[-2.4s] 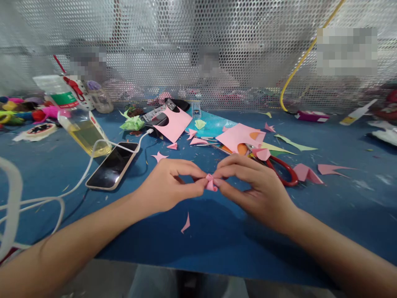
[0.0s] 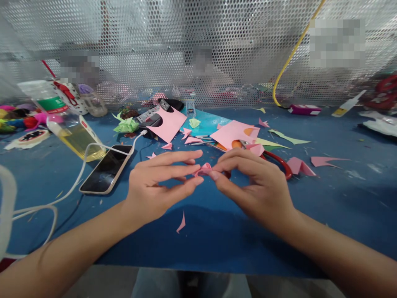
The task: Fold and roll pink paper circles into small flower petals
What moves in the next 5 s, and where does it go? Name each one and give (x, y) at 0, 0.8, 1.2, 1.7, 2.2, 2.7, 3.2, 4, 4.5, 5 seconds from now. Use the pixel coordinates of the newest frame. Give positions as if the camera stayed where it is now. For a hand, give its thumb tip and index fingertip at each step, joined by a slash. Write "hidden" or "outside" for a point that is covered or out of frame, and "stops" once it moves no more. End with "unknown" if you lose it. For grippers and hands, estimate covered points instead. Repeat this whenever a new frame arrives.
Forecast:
left hand: (198, 179)/(206, 170) (195, 174)/(208, 171) (199, 182)/(203, 173) (196, 174)/(200, 169) (196, 168)/(193, 158) (197, 172)/(200, 168) (196, 172)/(201, 171) (194, 175)/(204, 172) (200, 180)/(202, 178) (197, 180)/(206, 178)
right hand: (212, 172)/(216, 178) (210, 177)/(213, 183) (212, 177)/(215, 184) (214, 171)/(220, 178) (213, 170)/(217, 177) (211, 173)/(218, 179) (211, 175)/(217, 183) (211, 176)/(214, 183) (209, 179)/(212, 185) (209, 184)/(211, 189)

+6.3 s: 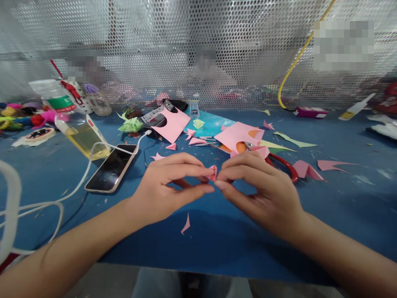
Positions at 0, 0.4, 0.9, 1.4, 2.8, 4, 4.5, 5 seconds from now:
small rolled pink paper petal: (212, 173) (209, 175) (205, 172) (158, 144) stops
pink paper circle: (307, 171) (307, 171) (307, 171) (307, 171) hidden (308, 167) (298, 155) (246, 123)
pink paper circle: hidden hidden hidden (238, 158) (238, 158) (238, 158) (220, 157) (203, 157)
pink paper circle: (263, 152) (263, 152) (263, 152) (263, 152) (263, 152) (263, 152) (271, 150) (209, 147)
left hand: (209, 188)/(215, 176) (206, 182)/(211, 178) (201, 172)/(205, 170) (195, 168)/(201, 165) (177, 155)/(182, 151) (226, 164)/(216, 159) (254, 160)/(248, 154) (209, 148)/(213, 144)
right hand: (217, 181)/(219, 184) (215, 182)/(217, 184) (217, 170)/(210, 167) (217, 178)/(205, 166) (236, 145)/(237, 142) (277, 154)/(295, 157) (283, 151)/(263, 141) (243, 132)/(236, 132)

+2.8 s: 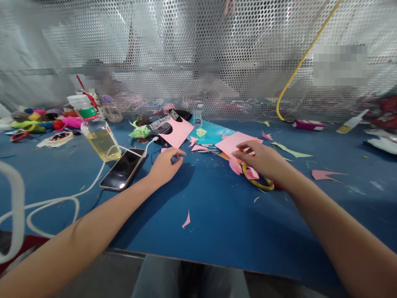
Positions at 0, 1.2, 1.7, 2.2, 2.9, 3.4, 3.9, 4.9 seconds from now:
pink paper circle: hidden (297, 174) (288, 163) (242, 134) (199, 153) (200, 154) (199, 149) (196, 171)
pink paper circle: (235, 166) (235, 166) (219, 164) (205, 162) (190, 180) stops
pink paper circle: (259, 159) (259, 159) (260, 158) (210, 153) (203, 156) stops
left hand: (181, 159)/(186, 156) (224, 168)/(216, 165) (250, 167)/(246, 161) (210, 154)/(213, 151) (196, 153)/(196, 153) (200, 160)/(200, 156) (196, 153)/(195, 146) (203, 164)/(205, 166)
right hand: (234, 153)/(235, 150) (273, 162)/(290, 165) (278, 159)/(260, 150) (241, 141)/(235, 141) (203, 156)/(200, 154) (201, 157)/(200, 156) (206, 150)/(203, 158) (209, 183)/(209, 181)

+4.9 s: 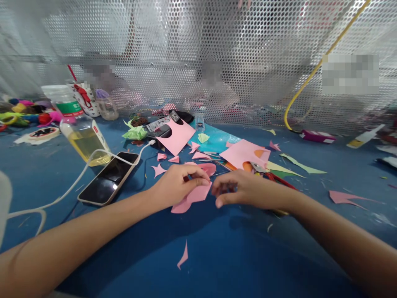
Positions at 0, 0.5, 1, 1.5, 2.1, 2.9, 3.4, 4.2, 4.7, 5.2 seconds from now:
pink paper circle: (200, 192) (213, 181) (211, 197) (208, 197) (199, 196) (204, 207) (203, 209) (203, 208) (205, 209) (207, 209)
left hand: (207, 180)/(209, 182) (210, 181)/(214, 175) (201, 189)/(208, 194) (207, 183)/(216, 178) (206, 190)/(209, 191) (209, 202)/(207, 202) (209, 204)/(207, 203) (201, 198)/(205, 202) (201, 197)/(203, 203) (200, 202)/(205, 202)
right hand: (214, 206)/(214, 202) (217, 185)/(214, 182) (217, 212)/(212, 207) (209, 197)/(209, 181) (228, 168)/(226, 168) (228, 176)/(224, 181) (215, 194)/(213, 200) (211, 199)/(210, 199) (212, 198)/(211, 201) (215, 196)/(211, 200)

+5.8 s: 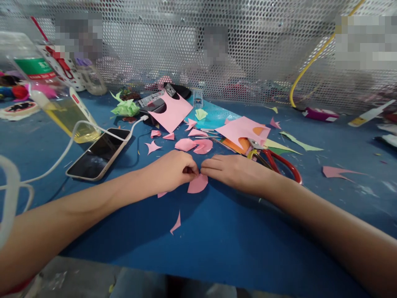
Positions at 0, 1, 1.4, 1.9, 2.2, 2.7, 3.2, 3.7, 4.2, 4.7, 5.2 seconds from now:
pink paper circle: (198, 184) (199, 182) (200, 182) (201, 182) (203, 162) (204, 167) (206, 160) (208, 159) (209, 161) (207, 161) (208, 166)
left hand: (192, 174)/(195, 179) (191, 179)/(187, 187) (202, 175)/(199, 178) (201, 173)/(200, 176) (205, 157)/(200, 158) (208, 165)/(205, 165) (207, 166)/(206, 167) (209, 163)/(209, 164) (208, 161)/(211, 155) (209, 165)/(212, 164) (208, 162)/(212, 162)
right hand: (211, 173)/(203, 175) (214, 173)/(209, 177) (211, 170)/(213, 173) (211, 157)/(209, 155) (210, 157)/(211, 157) (212, 165)/(210, 161) (212, 165)/(209, 164) (217, 160)/(213, 160) (214, 159)/(213, 159) (213, 165)/(212, 165) (213, 164)/(213, 164)

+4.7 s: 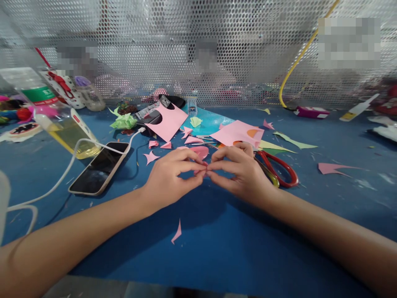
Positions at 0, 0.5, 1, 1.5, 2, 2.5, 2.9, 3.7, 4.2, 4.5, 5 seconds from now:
pink paper circle: (203, 169) (204, 174) (206, 173) (206, 175) (207, 173) (205, 178) (205, 180) (206, 179) (207, 177) (206, 177) (207, 173)
left hand: (205, 173)/(208, 172) (204, 170)/(208, 170) (207, 172)/(209, 171) (205, 171)/(209, 170) (207, 174)/(209, 173) (206, 170)/(207, 167) (208, 180)/(201, 177) (206, 173)/(210, 170) (206, 175)/(207, 177) (206, 179)/(202, 182) (204, 159)/(204, 162)
right hand: (209, 172)/(209, 172) (209, 171)/(209, 171) (210, 171)/(209, 170) (211, 171)/(210, 170) (212, 171)/(211, 171) (211, 170)/(211, 170) (209, 177)/(206, 177) (211, 170)/(210, 170) (209, 172)/(208, 171) (211, 173)/(206, 176) (215, 161)/(213, 169)

